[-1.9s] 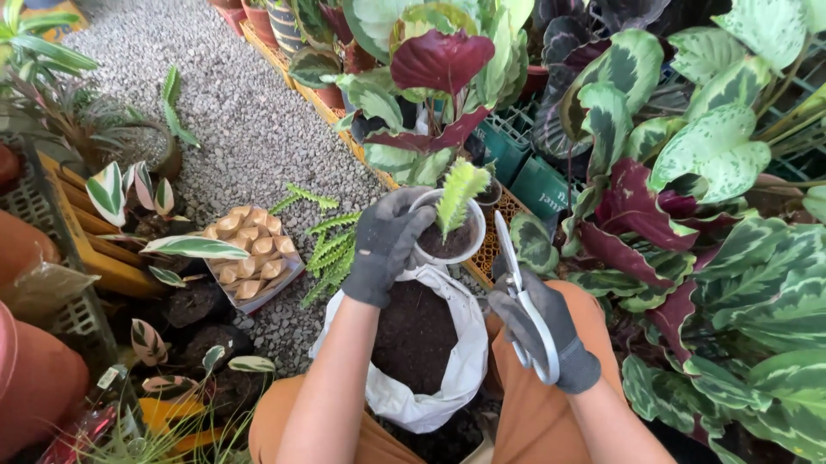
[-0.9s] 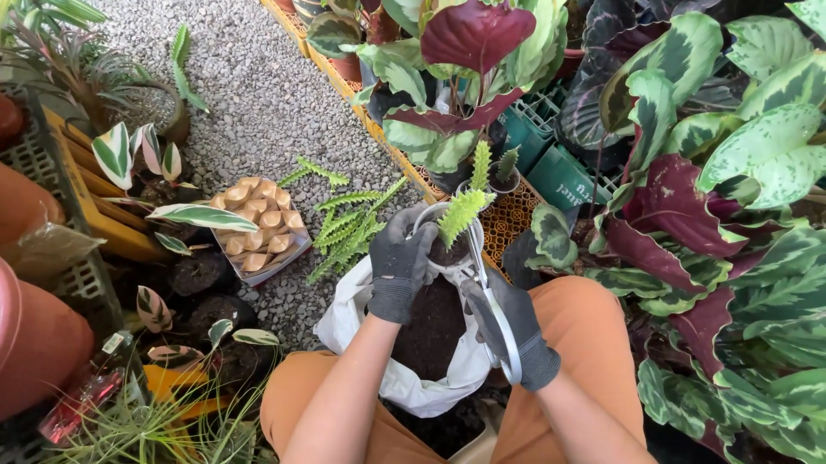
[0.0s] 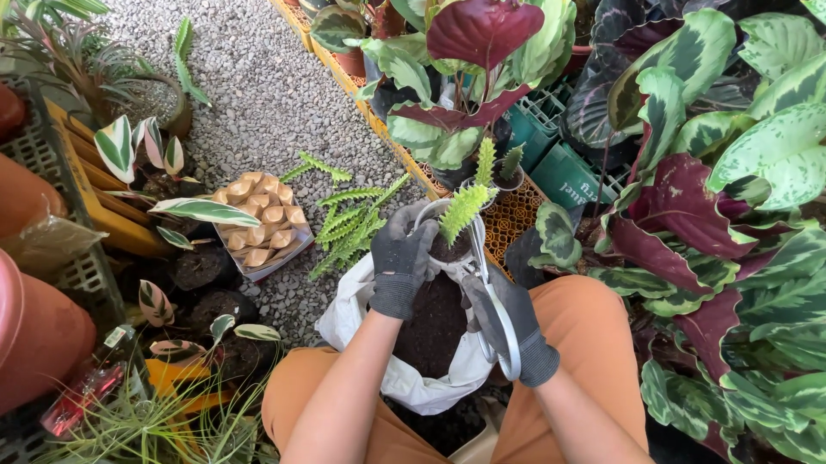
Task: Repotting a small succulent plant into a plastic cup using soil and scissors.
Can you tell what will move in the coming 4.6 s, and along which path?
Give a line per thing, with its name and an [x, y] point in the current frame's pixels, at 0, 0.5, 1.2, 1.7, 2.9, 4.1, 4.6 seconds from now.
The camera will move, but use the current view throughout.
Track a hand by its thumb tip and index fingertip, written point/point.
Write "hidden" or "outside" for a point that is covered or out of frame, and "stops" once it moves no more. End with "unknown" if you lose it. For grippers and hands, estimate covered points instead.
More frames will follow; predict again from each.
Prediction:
clear plastic cup with green succulent: [447, 233] [448, 234] [438, 224] [437, 224] [428, 234] [431, 238] [431, 219]
scissors with pale grey handles: [492, 293] [490, 292] [488, 286] [482, 279] [506, 288] [503, 286] [487, 277]
left hand: [425, 218]/[424, 207] [422, 221]/[422, 210] [424, 220]/[417, 210] [417, 217]/[411, 208] [410, 216]/[411, 204] [414, 216]/[415, 208] [418, 213]/[406, 204]
right hand: [467, 284]/[471, 274] [468, 280]/[465, 289] [466, 282]/[464, 286] [461, 271]/[458, 281] [487, 270]/[488, 284] [482, 280]/[487, 295] [467, 264]/[464, 277]

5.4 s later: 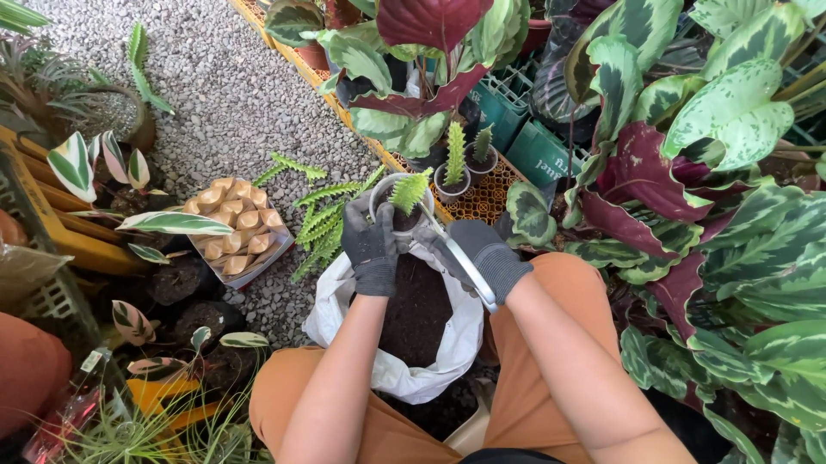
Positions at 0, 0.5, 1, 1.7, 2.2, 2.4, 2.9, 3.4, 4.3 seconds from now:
clear plastic cup with green succulent: [401, 206] [402, 206] [401, 210] [404, 219] [403, 220] [405, 220] [403, 215] [416, 219] [412, 237]
scissors with pale grey handles: [452, 247] [450, 246] [460, 243] [473, 248] [472, 247] [473, 246] [492, 242] [461, 228] [468, 204]
left hand: [399, 206]/[378, 207] [398, 206]/[377, 208] [391, 204]/[374, 202] [395, 212]/[383, 206] [391, 213]/[383, 208] [394, 212]/[385, 207] [390, 208]/[375, 208] [395, 213]/[384, 216] [396, 234]/[396, 229]
right hand: [440, 248]/[453, 258] [439, 243]/[454, 243] [452, 244]/[466, 250] [461, 268]/[475, 255] [451, 243]/[483, 247] [454, 239]/[476, 245] [466, 238]/[474, 247] [432, 222]/[438, 213] [444, 204]/[449, 199]

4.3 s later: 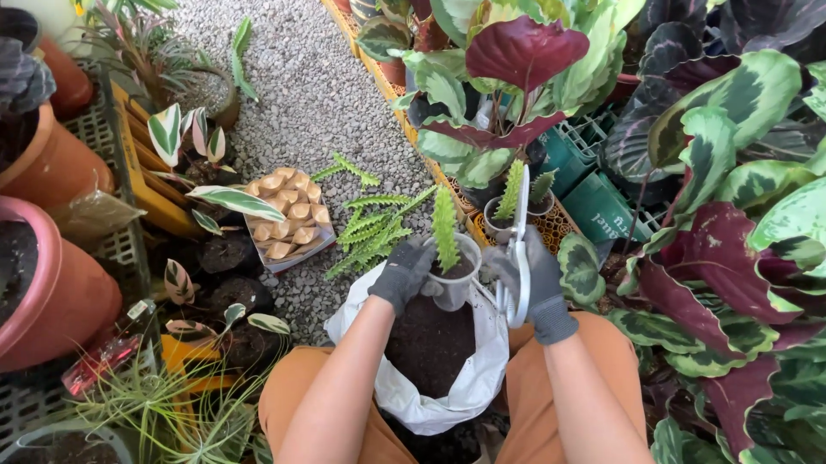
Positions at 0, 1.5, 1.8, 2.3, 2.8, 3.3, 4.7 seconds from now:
clear plastic cup with green succulent: [452, 263] [442, 236] stops
scissors with pale grey handles: [519, 245] [482, 269] stops
left hand: [437, 257]/[437, 251] [423, 238]/[424, 221] [424, 237]/[424, 222] [425, 235]/[424, 222] [425, 236]/[426, 221] [426, 235]/[424, 219] [424, 234]/[417, 217]
right hand: [494, 240]/[500, 236] [466, 260]/[467, 261] [465, 259]/[468, 261] [462, 262]/[465, 259] [460, 269]/[463, 265] [460, 266]/[464, 264] [461, 267]/[463, 256]

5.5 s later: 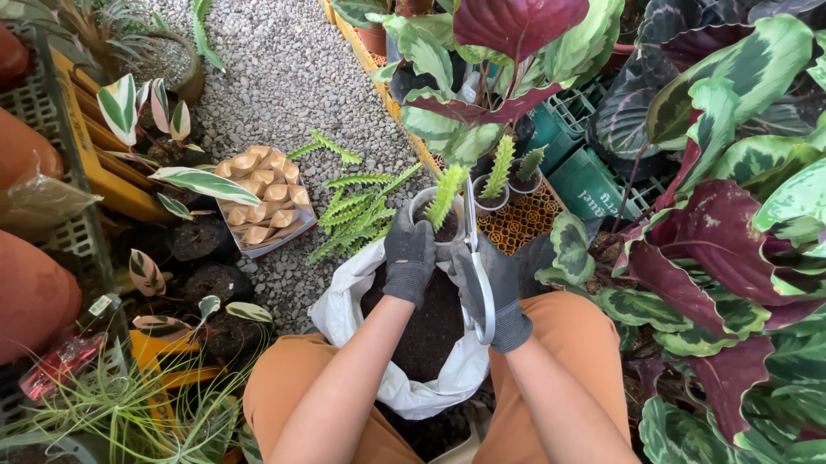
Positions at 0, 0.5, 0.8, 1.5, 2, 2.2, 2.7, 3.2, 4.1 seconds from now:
scissors with pale grey handles: [478, 260] [490, 265] [492, 263] [496, 263] [504, 254] [486, 252] [486, 259] [488, 256] [501, 252]
left hand: [426, 224]/[418, 205] [410, 226]/[415, 206] [407, 225]/[413, 207] [412, 227]/[421, 211] [416, 227]/[416, 199] [430, 224]/[421, 192] [435, 213]/[416, 186] [438, 214]/[416, 186] [434, 221]/[425, 193]
right hand: [456, 244]/[457, 248] [457, 264]/[468, 256] [460, 258]/[472, 261] [467, 256]/[481, 260] [474, 256]/[485, 255] [461, 257]/[476, 236] [466, 248]/[469, 243] [468, 246]/[467, 247] [478, 248]/[486, 239]

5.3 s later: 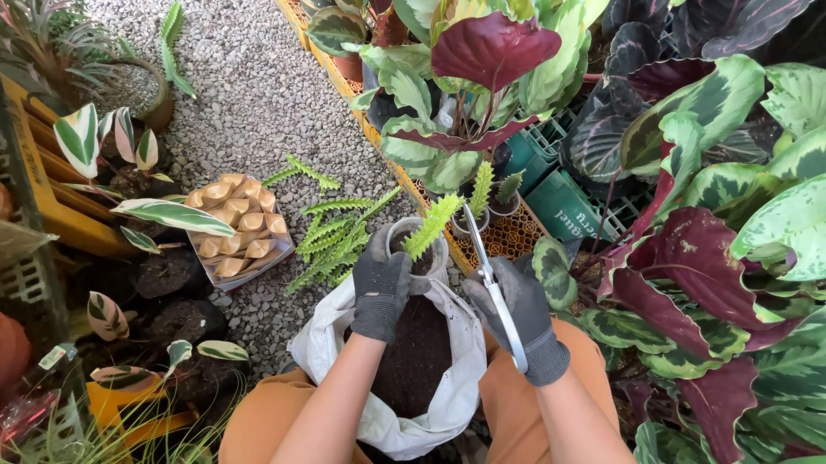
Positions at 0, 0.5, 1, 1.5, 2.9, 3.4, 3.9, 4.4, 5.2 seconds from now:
right hand: [466, 281]/[475, 281] [465, 278]/[477, 282] [467, 277]/[478, 280] [471, 285]/[481, 278] [464, 275]/[469, 281] [468, 291]/[473, 274] [467, 288]/[474, 282] [470, 283]/[476, 281] [468, 260]/[473, 253]

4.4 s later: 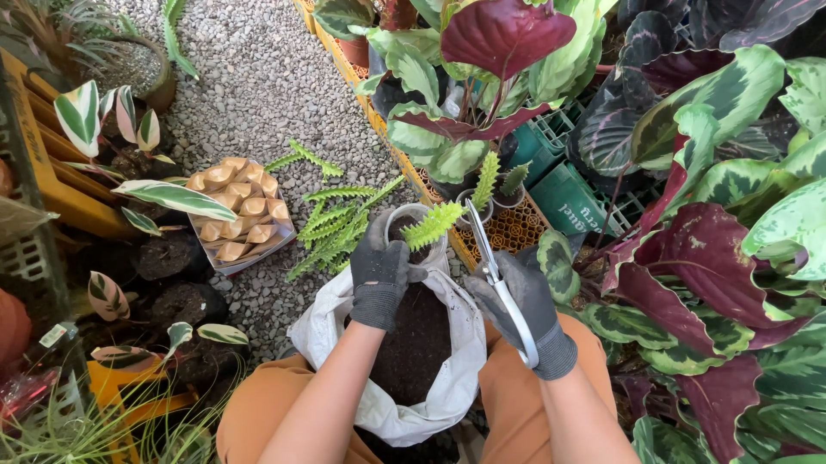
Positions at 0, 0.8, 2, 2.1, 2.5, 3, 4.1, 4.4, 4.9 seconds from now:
clear plastic cup with green succulent: [417, 236] [417, 232] [420, 234] [422, 235] [429, 236] [425, 241] [392, 241] stops
scissors with pale grey handles: [498, 282] [500, 261] [491, 255] [488, 258] [492, 260] [515, 251] [494, 284] stops
left hand: [402, 247]/[397, 214] [415, 242]/[393, 218] [421, 245]/[395, 218] [421, 247]/[400, 220] [423, 249]/[399, 221] [416, 248]/[402, 220] [372, 242]/[381, 222] stops
right hand: [476, 274]/[482, 272] [473, 251]/[478, 244] [462, 245]/[489, 239] [463, 245]/[490, 242] [465, 245]/[491, 243] [483, 255]/[494, 248] [467, 293]/[476, 279] [467, 288]/[478, 282] [471, 284]/[482, 282]

